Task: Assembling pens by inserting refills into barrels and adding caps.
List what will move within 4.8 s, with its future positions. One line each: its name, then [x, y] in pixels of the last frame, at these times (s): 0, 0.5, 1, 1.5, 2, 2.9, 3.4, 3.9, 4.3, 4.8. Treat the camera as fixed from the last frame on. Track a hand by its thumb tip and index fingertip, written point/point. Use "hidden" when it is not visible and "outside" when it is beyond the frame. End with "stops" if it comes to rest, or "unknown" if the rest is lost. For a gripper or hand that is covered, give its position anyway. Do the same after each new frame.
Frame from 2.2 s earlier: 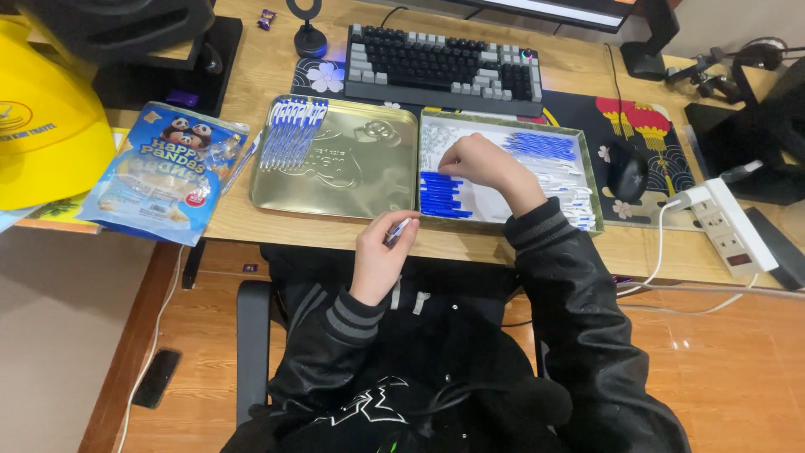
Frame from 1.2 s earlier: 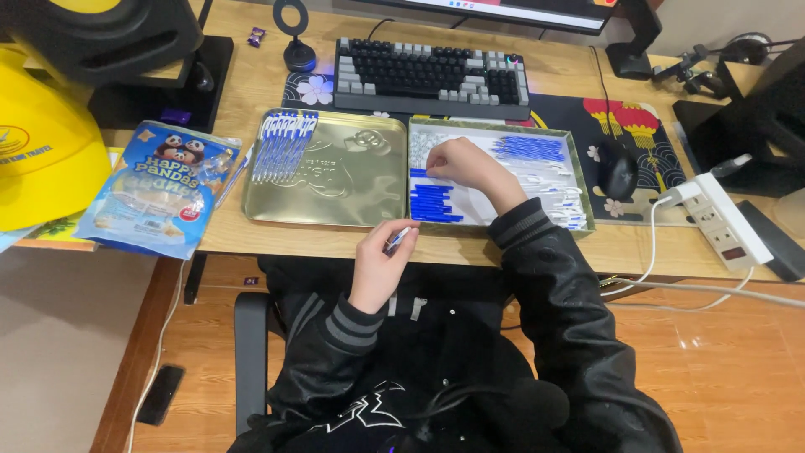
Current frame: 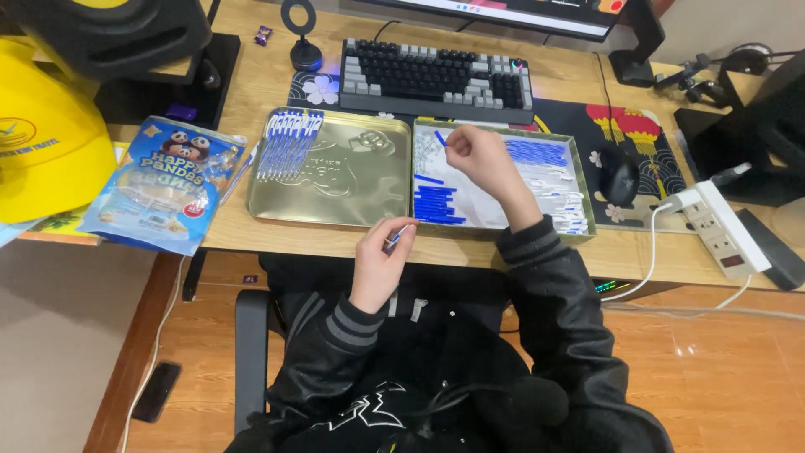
clear pen barrel with white clip: [394, 238] [415, 251] [421, 252] [420, 255] [420, 253] [427, 253] [427, 241] [448, 255] [449, 250] hidden
blue pen cap: [441, 140] [460, 235] [460, 235] [455, 233] [452, 235] [446, 238] hidden hidden hidden hidden
left hand: [413, 227]/[418, 222] [436, 242]/[442, 234] [441, 245]/[443, 237] [444, 248]/[445, 239] [442, 248]/[441, 238] [441, 251]/[441, 230] [432, 246]/[436, 225] [457, 266]/[464, 257] [450, 255]/[457, 245] [334, 128]/[321, 122]
right hand: [444, 154]/[447, 145] [450, 239]/[451, 228] [459, 237]/[458, 227] [453, 235]/[457, 218] [449, 235]/[451, 218] [450, 238]/[448, 225] [442, 244]/[435, 220] [465, 261]/[461, 194] [480, 262]/[475, 190] [486, 188]/[492, 152]

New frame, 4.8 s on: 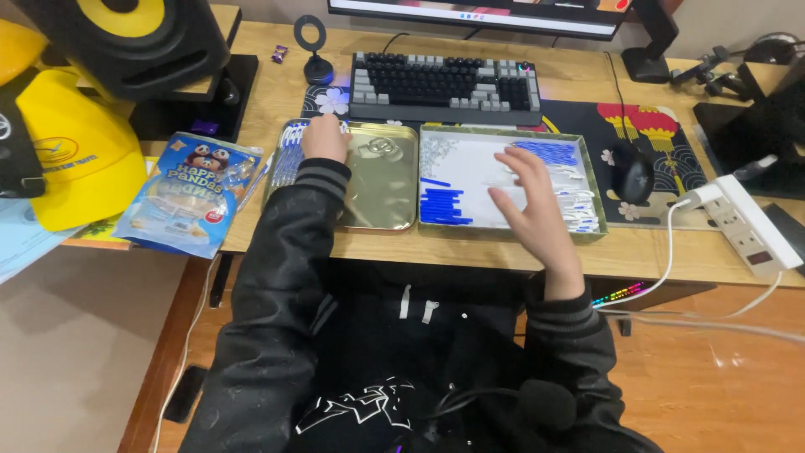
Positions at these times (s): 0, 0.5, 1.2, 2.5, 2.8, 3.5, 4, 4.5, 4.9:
clear pen barrel with white clip: hidden hidden [475, 153] [397, 190] [414, 214] [431, 239] stops
left hand: [348, 139]/[336, 134] [338, 139]/[328, 128] [464, 163]/[472, 157] [402, 192]/[395, 182] [420, 208]/[418, 207] [451, 243]/[440, 234] [450, 240]/[435, 231] [450, 238]/[442, 221] [447, 238]/[440, 223]
right hand: [491, 190]/[495, 155] [504, 183]/[501, 179] [489, 136]/[488, 127] [463, 160]/[464, 153] [463, 167]/[450, 152] [450, 233]/[453, 226] [453, 222]/[453, 205] [536, 160]/[537, 161] [547, 157]/[548, 158]

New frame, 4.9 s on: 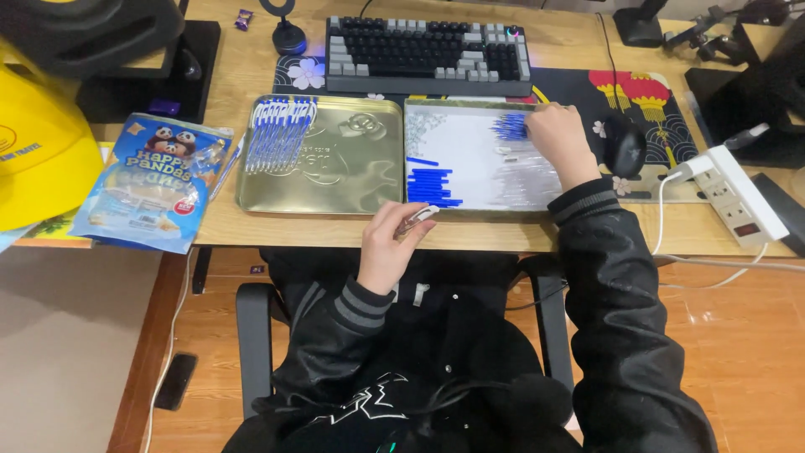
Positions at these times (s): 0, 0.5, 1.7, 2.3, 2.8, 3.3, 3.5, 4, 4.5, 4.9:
clear pen barrel with white clip: [416, 218] [415, 221] [411, 228] [405, 226] [398, 224] [419, 234] [424, 238] [413, 235] stops
thin blue ink refill: hidden [513, 93] [465, 194] hidden hidden hidden hidden hidden hidden hidden
blue pen cap: hidden hidden hidden hidden [429, 161] [449, 204] [465, 195] [446, 214] [446, 218] [444, 222]
left hand: [434, 222]/[427, 206] [428, 222]/[431, 194] [430, 225]/[431, 216] [423, 220]/[425, 208] [418, 218]/[419, 207] [438, 232]/[437, 222] [444, 236]/[444, 224] [431, 230]/[431, 223] stops
right hand: [536, 130]/[536, 131] [517, 114]/[515, 89] [437, 205]/[439, 199] [437, 173]/[435, 167] [441, 168]/[434, 160] [449, 211]/[449, 200] [460, 204]/[456, 189] [436, 224]/[435, 219] [436, 228]/[436, 223] [458, 216]/[455, 209]

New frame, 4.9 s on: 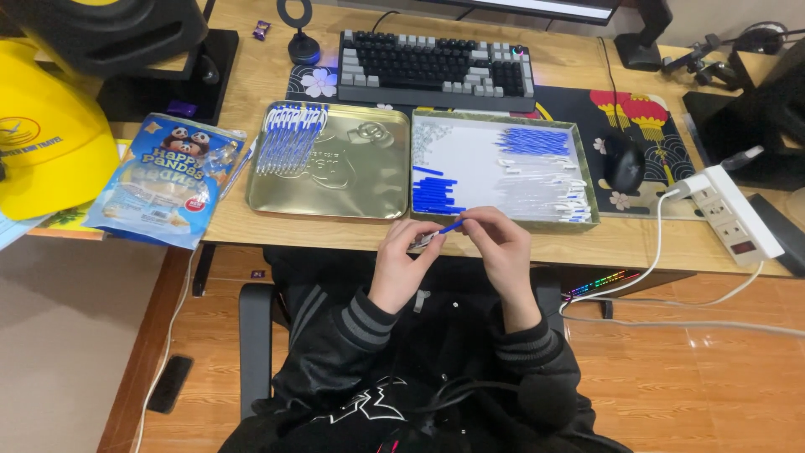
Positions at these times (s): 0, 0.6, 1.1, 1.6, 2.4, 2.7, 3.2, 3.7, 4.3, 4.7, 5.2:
clear pen barrel with white clip: [421, 242] [424, 241] [430, 239] [431, 229] [453, 237] [412, 197] hidden hidden hidden hidden hidden
clear pen barrel with white clip: hidden hidden hidden hidden hidden hidden hidden hidden hidden [475, 105] [382, 141]
left hand: [443, 237]/[442, 230] [442, 238]/[442, 228] [445, 241]/[444, 222] [434, 235]/[438, 219] [448, 246]/[459, 231] [417, 207]/[420, 195] [337, 123]/[331, 115] [341, 115]/[321, 99] [412, 125]/[408, 117] [469, 136]/[464, 115] [374, 160]/[372, 151]
right hand: [465, 221]/[462, 214] [463, 223]/[461, 215] [456, 225]/[453, 218] [452, 230]/[441, 210] [476, 253]/[472, 176] [479, 243]/[483, 168] [511, 138]/[511, 114] [535, 147]/[530, 151] [529, 148]/[533, 143] [473, 114]/[473, 99] [451, 142]/[446, 138]

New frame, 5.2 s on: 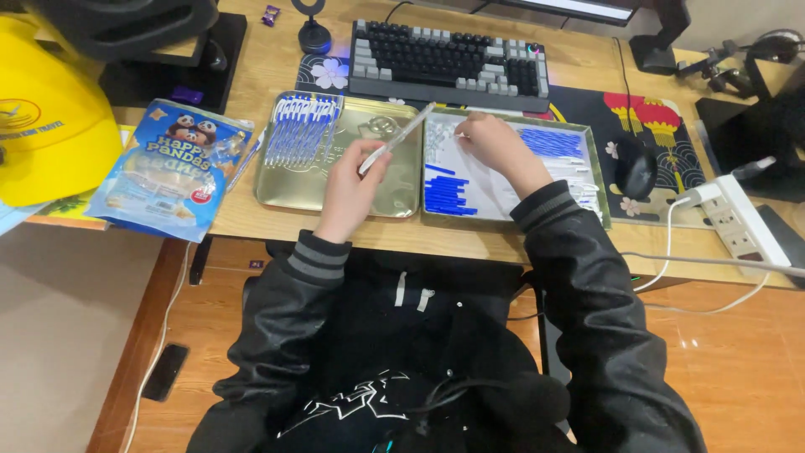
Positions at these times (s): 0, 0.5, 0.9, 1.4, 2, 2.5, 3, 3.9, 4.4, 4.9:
clear pen barrel with white clip: [395, 138] [363, 170] [430, 212] [426, 206] [419, 207] [425, 203] [423, 198] [416, 205] [407, 204] [395, 199]
thin blue ink refill: hidden hidden hidden hidden hidden hidden hidden [484, 156] [448, 178] hidden
left hand: [387, 158]/[384, 149] [382, 175]/[375, 173] [445, 222]/[424, 213] [437, 212]/[423, 205] [434, 212]/[415, 205] [439, 210]/[422, 203] [437, 206]/[426, 197] [438, 205]/[441, 192] [429, 198]/[430, 190] [417, 194]/[419, 183]
right hand: [461, 140]/[457, 136] [455, 134]/[462, 128] [452, 210]/[450, 204] [451, 206]/[447, 199] [443, 208]/[438, 198] [506, 154]/[500, 145] [541, 148]/[545, 149] [469, 173]/[462, 164] [433, 191]/[425, 176] [440, 170]/[439, 166]

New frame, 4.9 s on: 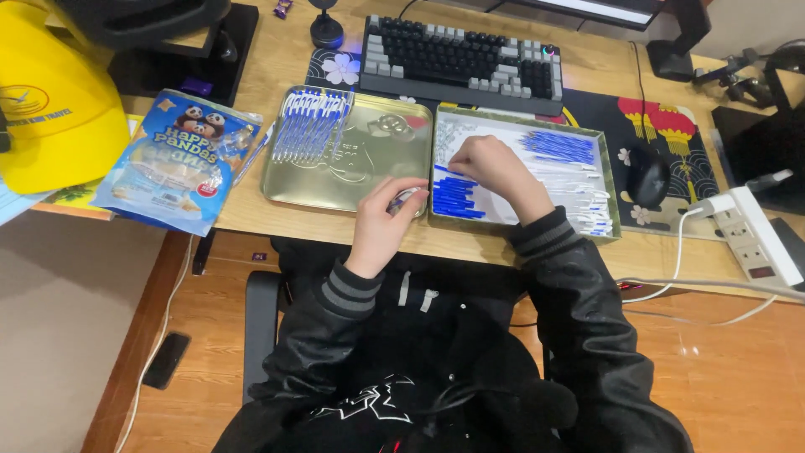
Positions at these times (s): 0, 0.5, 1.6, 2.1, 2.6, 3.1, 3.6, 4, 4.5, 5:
clear pen barrel with white clip: [402, 198] [423, 223] [437, 238] [421, 241] [424, 244] [426, 242] [424, 243] [421, 240] [445, 258] [442, 229]
blue pen cap: [447, 171] [459, 216] [478, 230] [477, 231] [480, 231] [472, 232] hidden hidden hidden hidden
left hand: [425, 194]/[428, 182] [447, 222]/[453, 208] [460, 239]/[466, 224] [458, 239]/[464, 222] [461, 241]/[467, 223] [456, 241]/[463, 218] [451, 238]/[459, 216] [450, 241]/[458, 227] [480, 262]/[485, 253] [454, 230]/[470, 223]
right hand: [448, 169]/[447, 165] [455, 221]/[450, 210] [468, 228]/[469, 225] [466, 229]/[468, 227] [468, 230]/[468, 226] [483, 226]/[482, 220] [464, 233]/[458, 233] [537, 232]/[517, 204] [498, 273]/[498, 199] [509, 261]/[509, 185]

